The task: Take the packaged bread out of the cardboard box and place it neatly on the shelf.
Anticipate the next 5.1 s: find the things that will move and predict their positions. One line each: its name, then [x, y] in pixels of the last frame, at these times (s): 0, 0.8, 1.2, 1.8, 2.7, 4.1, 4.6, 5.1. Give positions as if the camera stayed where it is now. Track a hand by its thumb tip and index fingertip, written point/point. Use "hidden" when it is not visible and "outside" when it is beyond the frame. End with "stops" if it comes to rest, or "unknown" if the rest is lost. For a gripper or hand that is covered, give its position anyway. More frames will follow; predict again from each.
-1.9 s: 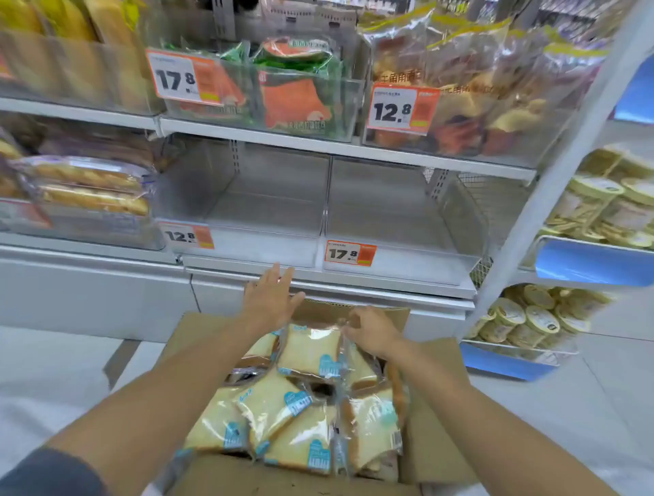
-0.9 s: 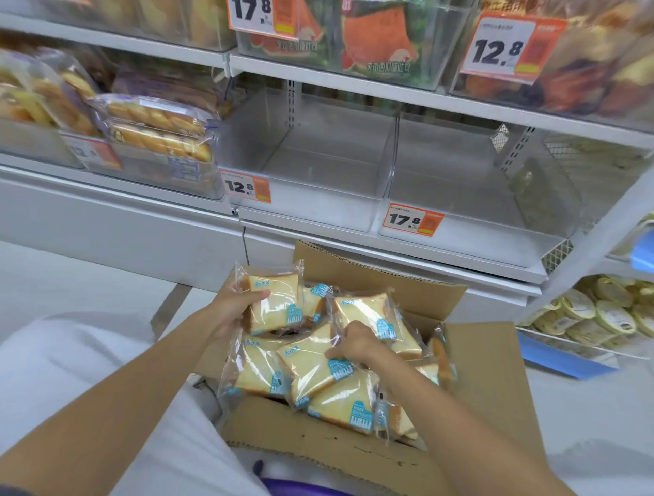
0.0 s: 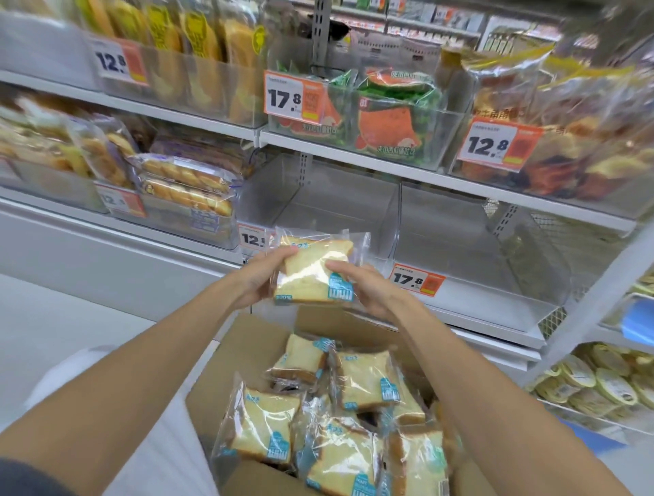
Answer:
wrapped toast slice with blue label: [307, 248] [306, 182] [293, 178] [305, 182] [305, 182] hidden hidden hidden
wrapped toast slice with blue label: [315, 272] [300, 202] [293, 201] [299, 191] stops
wrapped toast slice with blue label: [366, 379] [366, 379] [366, 379] [366, 379] [352, 347] [299, 225] [311, 178] [296, 199]
wrapped toast slice with blue label: [342, 460] [342, 460] [342, 460] [342, 460] [342, 460] [300, 255] [311, 202] [294, 223]
left hand: [301, 250]/[301, 259] [254, 197]/[251, 191] [251, 199]/[249, 194] [287, 236]/[286, 231] [347, 335]/[324, 337] [290, 228]/[285, 234] [257, 187]/[246, 180] [246, 201]/[243, 189]
right hand: [323, 271]/[323, 269] [299, 209]/[313, 198] [300, 214]/[306, 173] [325, 234]/[325, 216] [366, 353]/[377, 347] [307, 244]/[346, 217] [309, 206]/[317, 203] [296, 219]/[333, 175]

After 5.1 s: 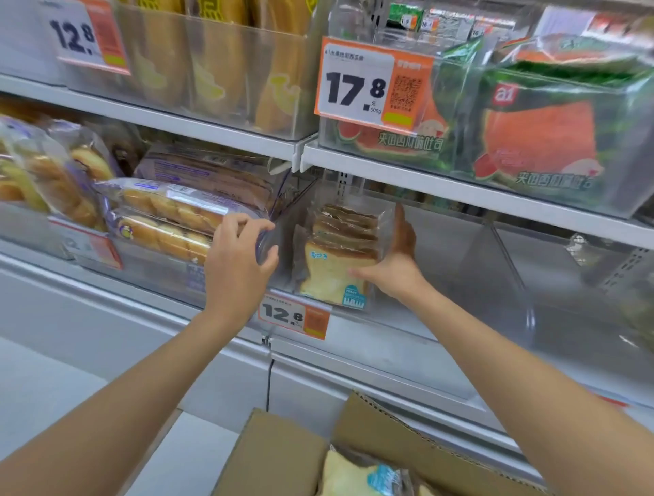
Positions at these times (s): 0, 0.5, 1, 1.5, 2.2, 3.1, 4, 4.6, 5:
wrapped toast slice with blue label: outside outside outside outside outside [370, 323] [324, 255] [337, 263] [337, 263]
wrapped toast slice with blue label: outside outside outside outside outside [413, 443] [319, 294] [342, 332] [342, 332]
wrapped toast slice with blue label: [358, 477] [358, 477] [358, 477] [358, 477] [358, 477] [358, 477] [358, 477] [358, 477] [356, 492]
left hand: [271, 247]/[267, 229] [275, 248]/[269, 231] [354, 404]/[349, 393] outside outside [353, 382]/[349, 361] [287, 273]/[279, 241] [341, 413]/[338, 406] outside
right hand: [341, 272]/[395, 208] [328, 281]/[351, 226] [448, 475]/[433, 460] outside outside [403, 404]/[434, 321] [323, 292]/[336, 259] [412, 463]/[403, 443] outside

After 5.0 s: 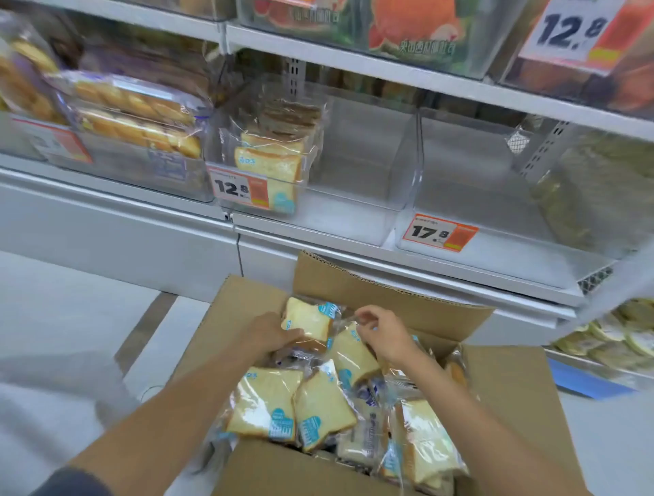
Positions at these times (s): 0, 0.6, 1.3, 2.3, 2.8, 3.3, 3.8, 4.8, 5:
wrapped toast slice with blue label: [309, 321] [299, 299] [240, 291] [265, 139] [282, 160] [275, 148] [272, 148] stops
wrapped toast slice with blue label: [264, 403] [264, 403] [283, 327] [357, 144] [369, 147] [353, 167] [346, 168] [352, 144] [355, 144]
left hand: [303, 329]/[277, 335] [293, 288]/[264, 269] [234, 280]/[233, 271] [243, 148]/[238, 102] [286, 181]/[293, 150] [279, 155]/[277, 128] [296, 184]/[303, 150] [311, 134]/[308, 105] [310, 135]/[309, 110]
right hand: [358, 329]/[353, 317] [307, 322]/[325, 309] [303, 326]/[308, 312] [381, 151]/[385, 137] [390, 155]/[395, 140] [369, 167]/[377, 156] [361, 169]/[368, 158] [352, 140]/[358, 116] [351, 138]/[360, 111]

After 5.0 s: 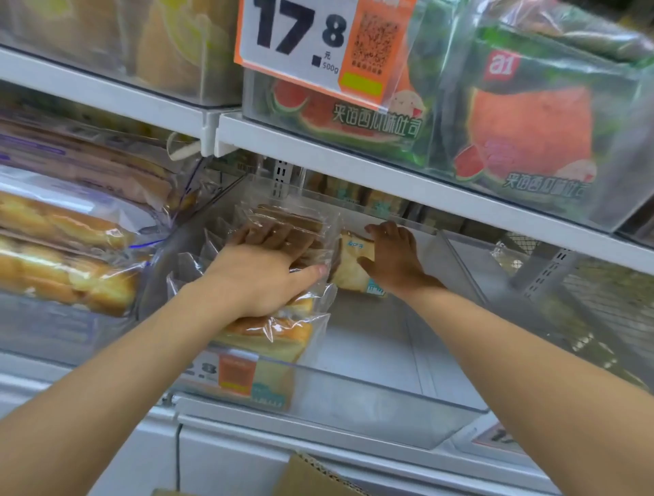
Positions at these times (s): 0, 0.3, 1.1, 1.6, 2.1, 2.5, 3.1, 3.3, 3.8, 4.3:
wrapped toast slice with blue label: [360, 265] [355, 265] [410, 287] stops
wrapped toast slice with blue label: outside outside outside outside outside outside outside outside [396, 419] [384, 249]
wrapped toast slice with blue label: outside outside outside outside outside outside outside outside [457, 474] [406, 295]
left hand: [323, 268]/[316, 229] [323, 269]/[315, 230] outside outside outside outside outside outside outside/[467, 431] [300, 279]/[299, 265]
right hand: [358, 259]/[367, 227] [356, 273]/[359, 232] outside outside outside outside outside outside outside/[501, 436] [449, 340]/[454, 270]

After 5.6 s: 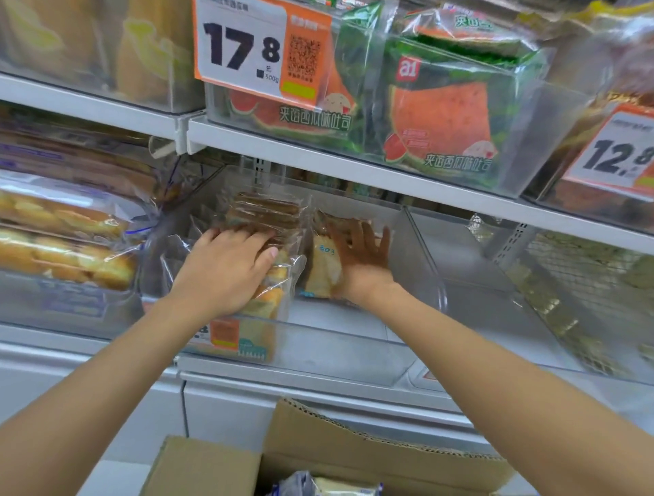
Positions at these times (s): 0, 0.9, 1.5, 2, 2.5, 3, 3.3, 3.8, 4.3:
wrapped toast slice with blue label: [337, 230] [362, 254] [362, 254] hidden hidden hidden hidden hidden hidden
wrapped toast slice with blue label: [329, 265] [360, 278] [360, 278] [360, 278] [360, 278] [360, 278] [360, 278] [360, 278] hidden
wrapped toast slice with blue label: outside outside outside outside outside outside outside [398, 405] [358, 249]
wrapped toast slice with blue label: outside outside outside outside outside outside outside [449, 446] [354, 286]
left hand: [271, 248]/[270, 239] [340, 495]/outside outside outside outside outside/[308, 462] outside/[328, 444] [410, 400]/[378, 326] [269, 254]/[260, 238]
right hand: [326, 284]/[329, 221] outside outside outside outside outside [468, 483]/[439, 461] [423, 459]/[395, 337] [348, 310]/[359, 255]

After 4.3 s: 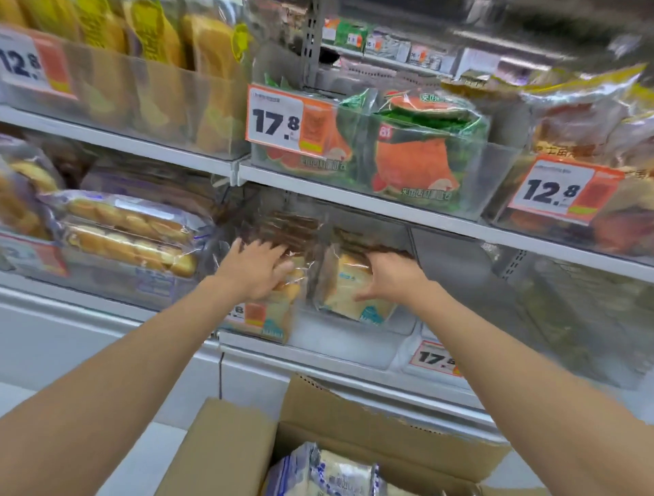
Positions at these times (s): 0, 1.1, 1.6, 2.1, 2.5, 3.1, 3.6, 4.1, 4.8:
wrapped toast slice with blue label: [360, 258] [349, 270] [357, 274] stops
wrapped toast slice with blue label: [356, 287] [341, 299] [352, 309] stops
wrapped toast slice with blue label: outside outside outside outside outside [373, 466] [327, 495] [345, 464] [383, 421]
left hand: [290, 259]/[285, 247] [290, 262]/[286, 247] [368, 447]/[362, 454] [375, 493]/[377, 493] outside/[378, 474] outside/[368, 472] outside/[335, 483] [386, 476]/[366, 459] [407, 488]/[398, 455]
right hand: [350, 306]/[363, 264] [334, 315]/[343, 248] outside/[445, 474] outside [438, 478]/[424, 454] outside/[423, 488] outside outside/[400, 457] outside/[421, 445]

